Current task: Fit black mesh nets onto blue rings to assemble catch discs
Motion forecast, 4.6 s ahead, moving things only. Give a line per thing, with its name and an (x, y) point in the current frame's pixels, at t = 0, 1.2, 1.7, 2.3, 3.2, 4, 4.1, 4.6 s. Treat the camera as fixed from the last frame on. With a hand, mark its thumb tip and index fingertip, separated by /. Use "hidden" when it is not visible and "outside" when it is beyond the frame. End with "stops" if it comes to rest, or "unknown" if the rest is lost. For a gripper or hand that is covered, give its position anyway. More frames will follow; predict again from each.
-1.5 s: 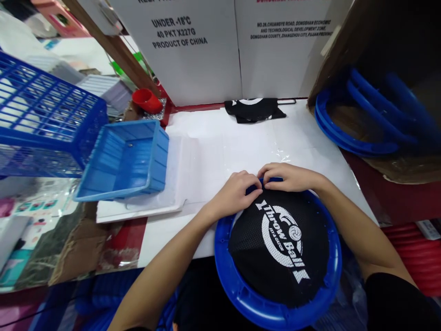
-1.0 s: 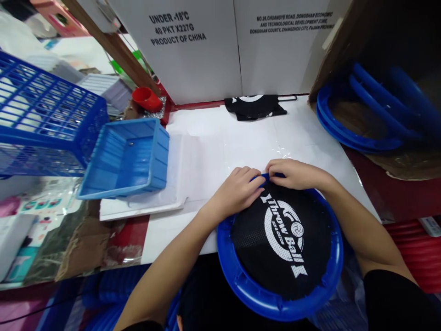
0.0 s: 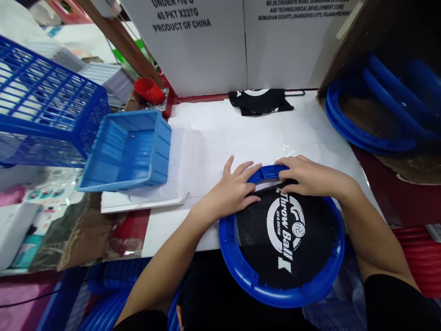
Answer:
blue ring with pegs: (282, 235) (262, 224) (258, 220) stops
black Throw Ball mesh net: (285, 232) (264, 221) (260, 218) (259, 214) (259, 218) (260, 215) stops
left hand: (258, 198)/(251, 196) (241, 177)/(246, 178) (235, 168)/(242, 170) (234, 166)/(238, 162) (245, 187)/(243, 180) (235, 165)/(240, 168) (235, 165)/(240, 168) (234, 164)/(241, 152)
right hand: (281, 190)/(283, 188) (276, 174)/(274, 178) (274, 174)/(272, 176) (275, 167)/(276, 172) (271, 168)/(265, 169) (265, 165)/(266, 168) stops

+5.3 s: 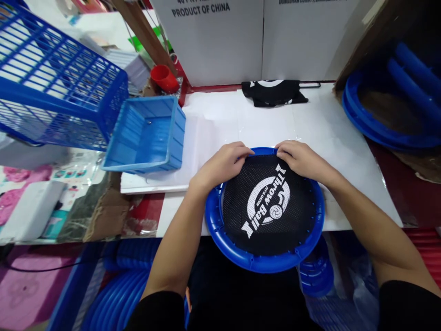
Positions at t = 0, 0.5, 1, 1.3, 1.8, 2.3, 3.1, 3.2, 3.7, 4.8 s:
blue ring with pegs: (265, 210) (266, 209) (267, 209) (267, 207) (268, 209) (263, 207) (267, 212) (269, 206) (277, 192) (284, 223)
black Throw Ball mesh net: (267, 204) (269, 203) (270, 204) (271, 201) (271, 203) (267, 201) (272, 206) (272, 201) (278, 189) (283, 219)
left hand: (244, 156)/(257, 156) (267, 175)/(276, 167) (257, 156)/(265, 156) (257, 152)/(263, 151) (255, 151)/(261, 151) (252, 153)/(260, 153) (262, 164)/(268, 160) (259, 158)/(264, 156) (260, 174)/(257, 165) (259, 172)/(259, 176)
right hand: (277, 153)/(277, 160) (278, 154)/(278, 158) (277, 153)/(276, 157) (269, 153)/(270, 156) (269, 151)/(272, 155) (266, 152)/(269, 157) (275, 158)/(272, 160) (278, 155)/(275, 156) (305, 147)/(328, 160) (295, 176)/(296, 177)

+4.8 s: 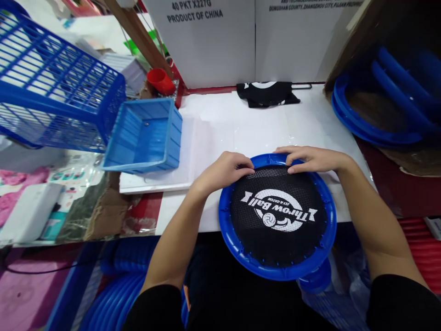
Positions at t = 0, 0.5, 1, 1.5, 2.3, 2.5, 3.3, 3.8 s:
blue ring with pegs: (278, 217) (264, 206) (264, 208) (265, 207) (261, 207) stops
black Throw Ball mesh net: (277, 213) (265, 203) (265, 203) (266, 204) (261, 201) stops
left hand: (254, 170)/(254, 174) (249, 158)/(250, 163) (245, 155)/(248, 154) (239, 155)/(251, 147) (241, 151)/(247, 155) (241, 151)/(246, 153) (239, 151)/(248, 137) (248, 156)/(252, 156)
right hand: (287, 173)/(289, 174) (285, 162)/(288, 163) (280, 156)/(284, 161) (279, 156)/(284, 162) (279, 157)/(283, 163) (279, 157)/(283, 163) (279, 158)/(282, 163) (279, 155)/(278, 160)

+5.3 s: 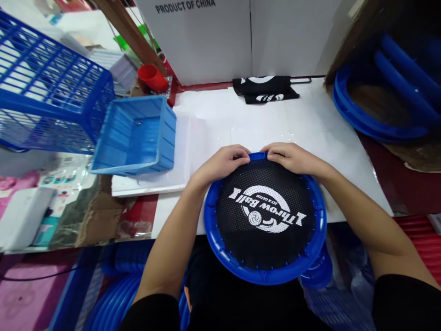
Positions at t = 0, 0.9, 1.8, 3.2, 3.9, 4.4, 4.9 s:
blue ring with pegs: (265, 218) (265, 218) (265, 207) (255, 193) (249, 196) stops
black Throw Ball mesh net: (265, 213) (265, 214) (267, 200) (257, 185) stops
smooth blue cover ring: hidden hidden hidden outside (439, 95) outside outside
left hand: (248, 160)/(250, 164) (256, 156)/(257, 159) (253, 156)/(259, 150) (238, 147)/(239, 147) stops
right hand: (267, 157)/(269, 164) (259, 158)/(260, 163) (313, 117)/(307, 114) (438, 93)/(440, 81) (431, 93)/(435, 79) outside outside

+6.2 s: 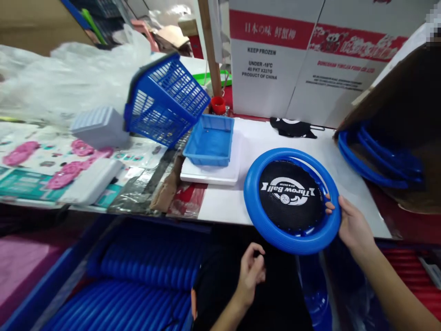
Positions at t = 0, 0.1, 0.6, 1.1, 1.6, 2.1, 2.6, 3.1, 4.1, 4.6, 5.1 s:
blue ring with pegs: (290, 198) (290, 198) (287, 200) (305, 210) (291, 225) (288, 225) (285, 227) (287, 226) (283, 212) (277, 205) (277, 204)
black Throw Ball mesh net: (289, 193) (289, 193) (289, 194) (302, 192) (293, 203) (290, 205) (287, 208) (289, 208) (285, 203) (280, 201) (279, 202)
smooth blue cover ring: (292, 200) (288, 197) (288, 198) (307, 200) (295, 205) (289, 216) (287, 217) (290, 217) (284, 208) (277, 203) (277, 202)
left hand: (259, 252)/(260, 254) (267, 258)/(267, 251) (281, 239)/(277, 222) (308, 233)/(295, 206) (347, 274)/(318, 231) (360, 283)/(338, 248) (350, 278)/(325, 242) (354, 282)/(331, 238) (293, 240)/(292, 228) (278, 233)/(271, 232) (272, 240)/(263, 222)
right hand: (333, 192)/(325, 194) (329, 190)/(323, 192) (328, 216)/(331, 203) (349, 235)/(336, 209) (361, 252)/(339, 219) (354, 276)/(331, 253) (344, 286)/(327, 251) (351, 288)/(333, 251) (309, 259)/(293, 250) (286, 255)/(273, 251) (300, 244)/(312, 228)

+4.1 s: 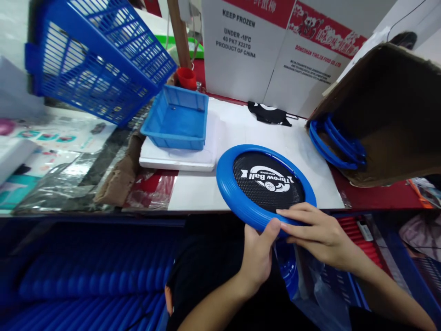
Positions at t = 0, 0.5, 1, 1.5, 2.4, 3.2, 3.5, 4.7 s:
blue ring with pegs: (266, 192) (258, 190) (257, 190) (254, 190) (252, 202) (242, 202) stops
black Throw Ball mesh net: (268, 183) (260, 186) (259, 188) (256, 192) (254, 205) (245, 203) stops
smooth blue cover ring: (267, 188) (258, 188) (258, 187) (255, 188) (254, 200) (244, 199) stops
left hand: (277, 216)/(274, 208) (260, 215)/(252, 216) (254, 223)/(244, 208) (249, 230)/(241, 212) (230, 239)/(227, 221) (219, 236)/(216, 217) (220, 235)/(217, 218) (219, 239)/(219, 223)
right hand: (290, 233)/(276, 226) (267, 235)/(255, 232) (279, 223)/(290, 207) (298, 207)/(286, 205) (303, 200)/(296, 195) (287, 187)/(288, 174) (267, 188)/(266, 172) (263, 186)/(265, 169)

